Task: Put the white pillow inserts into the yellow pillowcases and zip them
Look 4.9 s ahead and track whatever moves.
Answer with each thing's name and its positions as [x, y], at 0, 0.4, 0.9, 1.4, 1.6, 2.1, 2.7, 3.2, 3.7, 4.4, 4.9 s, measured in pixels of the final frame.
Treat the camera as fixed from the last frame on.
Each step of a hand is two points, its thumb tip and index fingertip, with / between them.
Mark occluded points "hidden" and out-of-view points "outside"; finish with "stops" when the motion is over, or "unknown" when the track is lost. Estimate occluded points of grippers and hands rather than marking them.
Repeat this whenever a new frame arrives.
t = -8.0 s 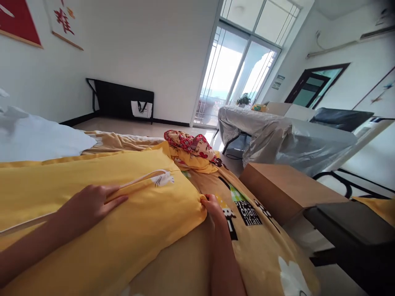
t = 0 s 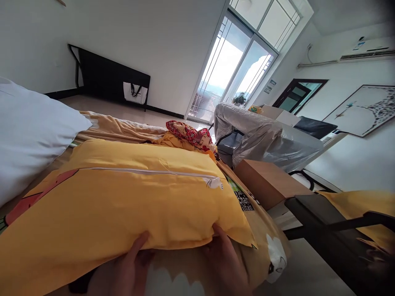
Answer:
yellow pillowcase with pillow insert: [133, 201] [131, 201] [133, 202] [135, 206] [145, 203] [153, 200] [148, 208] [152, 198] [147, 195] [143, 197] [148, 191]
right hand: [212, 226]/[209, 224] [207, 225]/[211, 230] [213, 248]/[206, 236] [199, 234]/[193, 240] [201, 218]/[195, 209] [206, 186]/[201, 183] [200, 184]/[202, 191] [204, 178]/[208, 182] [214, 171]/[214, 174] [175, 178]/[175, 183] [182, 186]/[175, 188]

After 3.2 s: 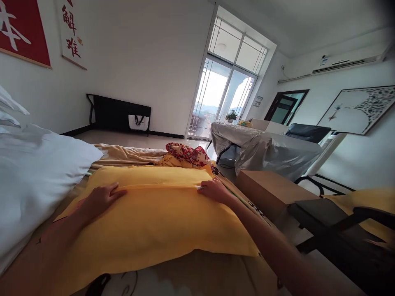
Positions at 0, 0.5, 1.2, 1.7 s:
yellow pillowcase with pillow insert: [154, 212] [150, 209] [146, 209] [150, 204]
left hand: [128, 190]/[119, 195] [115, 183]/[110, 187] [147, 195]/[152, 197] [148, 203]/[157, 200]
right hand: [199, 191]/[202, 194] [206, 183]/[207, 186] [172, 192]/[172, 196] [178, 197]/[173, 200]

